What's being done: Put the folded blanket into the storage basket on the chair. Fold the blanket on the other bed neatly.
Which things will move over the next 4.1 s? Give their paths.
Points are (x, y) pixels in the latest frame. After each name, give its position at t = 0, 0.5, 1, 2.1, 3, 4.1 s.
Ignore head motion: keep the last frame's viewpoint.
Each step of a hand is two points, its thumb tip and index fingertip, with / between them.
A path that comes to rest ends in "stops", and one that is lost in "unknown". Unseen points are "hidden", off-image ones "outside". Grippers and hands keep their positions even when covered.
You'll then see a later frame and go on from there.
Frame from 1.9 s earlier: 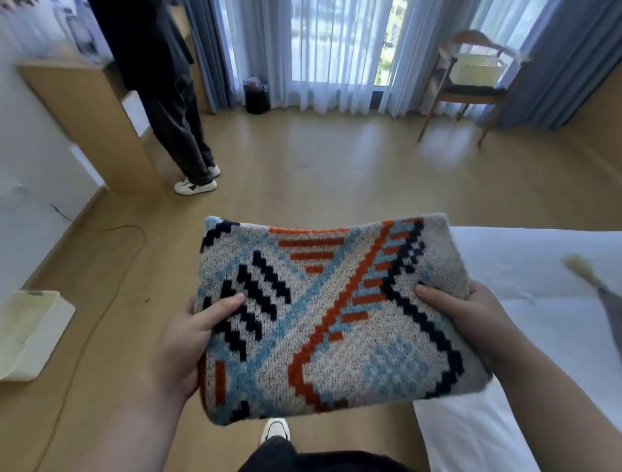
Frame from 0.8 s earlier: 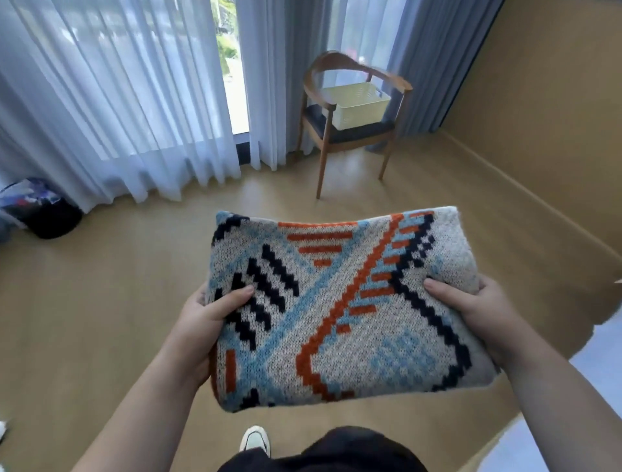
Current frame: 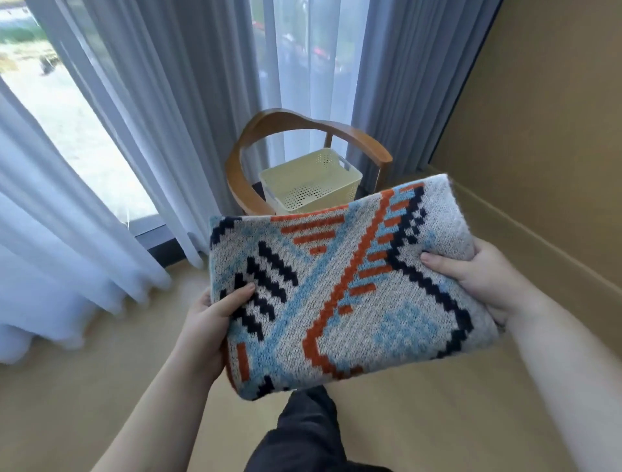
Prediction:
folded patterned knit blanket: (347, 289) (323, 151) (310, 161) (307, 182) (317, 136) hidden
left hand: (255, 291)/(248, 281) (280, 166)/(273, 169) (282, 179)/(274, 182) (298, 193)/(281, 189) (351, 136)/(346, 130) outside
right hand: (420, 262)/(424, 244) (352, 146)/(353, 144) (331, 157)/(329, 155) (311, 185)/(314, 173) (354, 137)/(361, 133) outside

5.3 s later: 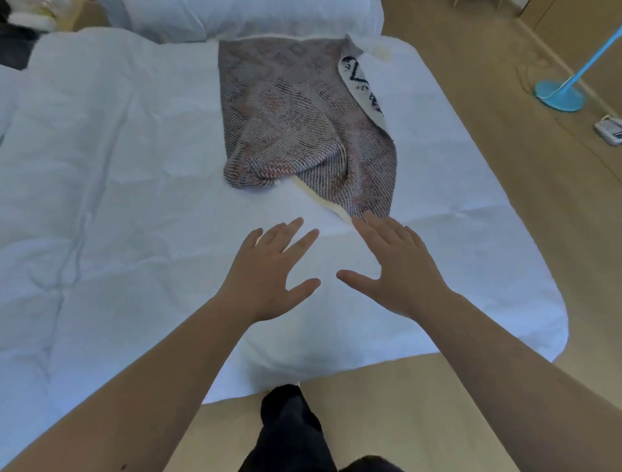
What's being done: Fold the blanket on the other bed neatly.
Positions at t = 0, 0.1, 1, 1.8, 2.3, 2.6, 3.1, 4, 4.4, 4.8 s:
patterned knit blanket with tassels: (306, 119) (306, 119) (342, 222) (351, 233) (367, 236) (379, 257) (386, 256) (359, 223) (336, 179) (320, 148)
left hand: (316, 278)/(311, 231) (314, 247)/(310, 213) (324, 265)/(314, 269) (392, 312)/(397, 293) (394, 307)/(382, 316) (417, 352)/(404, 363) (427, 324)/(431, 322) (382, 269)/(386, 275) (379, 197)/(369, 206) (350, 146)/(337, 158)
right hand: (342, 268)/(356, 212) (338, 233)/(349, 195) (358, 269)/(352, 269) (397, 316)/(406, 291) (401, 307)/(407, 312) (423, 356)/(433, 343) (449, 312)/(446, 306) (416, 270)/(408, 262) (397, 207)/(396, 209) (379, 152)/(378, 158)

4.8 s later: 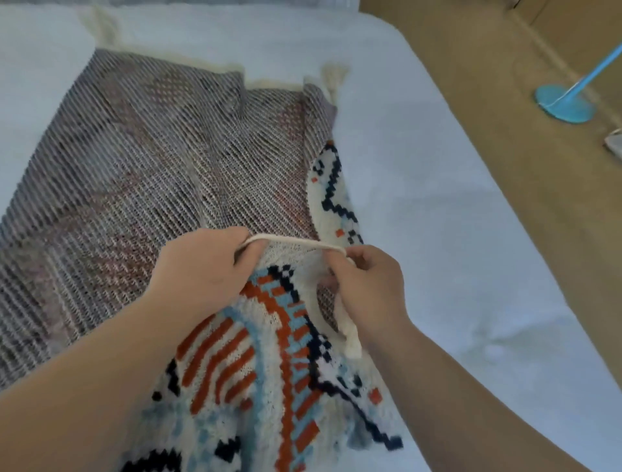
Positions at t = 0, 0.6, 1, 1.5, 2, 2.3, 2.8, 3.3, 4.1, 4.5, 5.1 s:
patterned knit blanket with tassels: (199, 234) (227, 193) (278, 205) (292, 203) (283, 194) (272, 226) (281, 269) (315, 468) (338, 361) (370, 315) (386, 305)
left hand: (264, 233)/(236, 261) (270, 158)/(257, 182) (338, 156)/(322, 168) (332, 140)/(312, 153) (349, 224)/(340, 194) (353, 289)/(342, 248) (350, 376)/(350, 351) outside (458, 396)/(450, 370) (475, 310)/(458, 318) (469, 262)/(452, 258)
right hand: (331, 247)/(329, 260) (300, 157)/(303, 169) (359, 169)/(375, 164) (377, 146)/(381, 135) (337, 180)/(378, 153) (356, 259)/(373, 231) (399, 370)/(402, 343) outside (451, 394)/(455, 356) (481, 318)/(478, 321) (450, 261)/(454, 269)

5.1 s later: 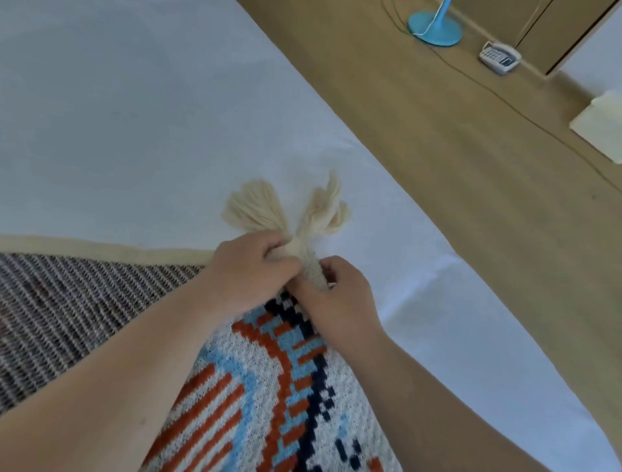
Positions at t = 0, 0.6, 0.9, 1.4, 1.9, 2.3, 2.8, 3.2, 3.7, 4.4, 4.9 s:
patterned knit blanket with tassels: (214, 360) (238, 344) (247, 340) (266, 356) (278, 360) (283, 385) (233, 411) (224, 433) (220, 459) (292, 435) outside
left hand: (307, 262)/(301, 256) (345, 209)/(356, 192) (364, 207)/(373, 182) (364, 225)/(363, 217) (365, 230)/(366, 227) (359, 221)/(369, 221) (360, 390)/(349, 324) (394, 397)/(371, 322) (393, 394)/(377, 323) (389, 256)/(398, 231) (409, 330)/(410, 285)
right hand: (285, 269)/(302, 272) (342, 206)/(337, 202) (368, 191)/(363, 183) (368, 219)/(362, 218) (366, 225)/(366, 218) (361, 266)/(368, 256) (366, 338)/(368, 319) (388, 366)/(384, 373) (402, 389)/(405, 389) (406, 405)/(411, 418) (409, 467)/(424, 455)

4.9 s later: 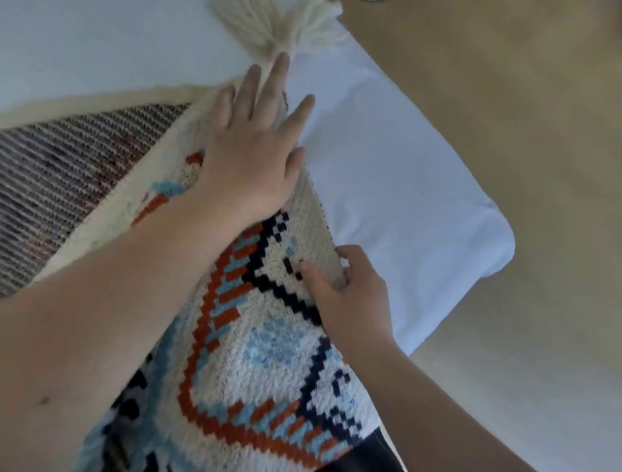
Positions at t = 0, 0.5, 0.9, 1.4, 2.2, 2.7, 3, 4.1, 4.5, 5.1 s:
patterned knit blanket with tassels: (199, 287) (170, 323) (173, 340) (187, 337) (12, 396) outside outside outside outside outside
left hand: (301, 146)/(302, 99) (337, 383)/(323, 315) (352, 375)/(335, 308) (366, 376)/(337, 306) outside/(113, 448) outside outside outside outside outside
right hand: (302, 259)/(322, 252) (361, 347)/(374, 361) (362, 402)/(371, 374) (390, 404)/(408, 398) outside/(157, 424) outside outside outside outside outside

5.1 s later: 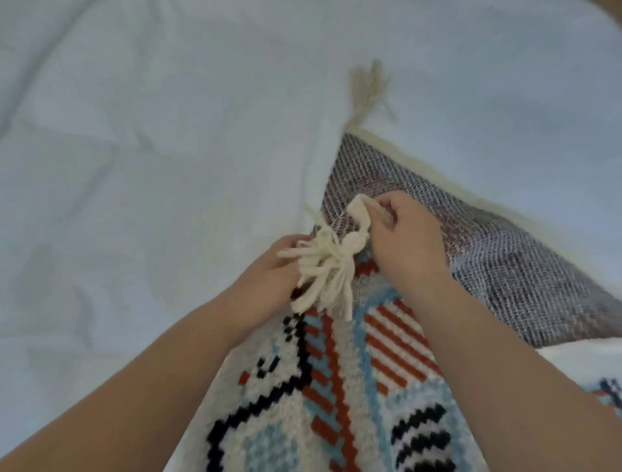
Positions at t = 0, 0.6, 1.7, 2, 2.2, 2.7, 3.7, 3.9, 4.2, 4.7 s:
patterned knit blanket with tassels: (389, 336) (382, 291) (366, 288) (371, 289) (377, 287) (383, 299) (387, 380) (362, 420) (322, 462) outside
left hand: (324, 268)/(323, 253) (353, 173)/(361, 184) (349, 155)/(351, 135) (353, 157)/(346, 133) (361, 159)/(349, 122) (344, 194)/(334, 184) outside outside outside outside
right hand: (368, 200)/(366, 208) (369, 152)/(366, 159) (352, 129)/(358, 134) (348, 128)/(355, 136) (349, 122)/(355, 127) (357, 90)/(362, 98) (238, 443)/(256, 377) outside/(240, 394) outside/(180, 469) outside

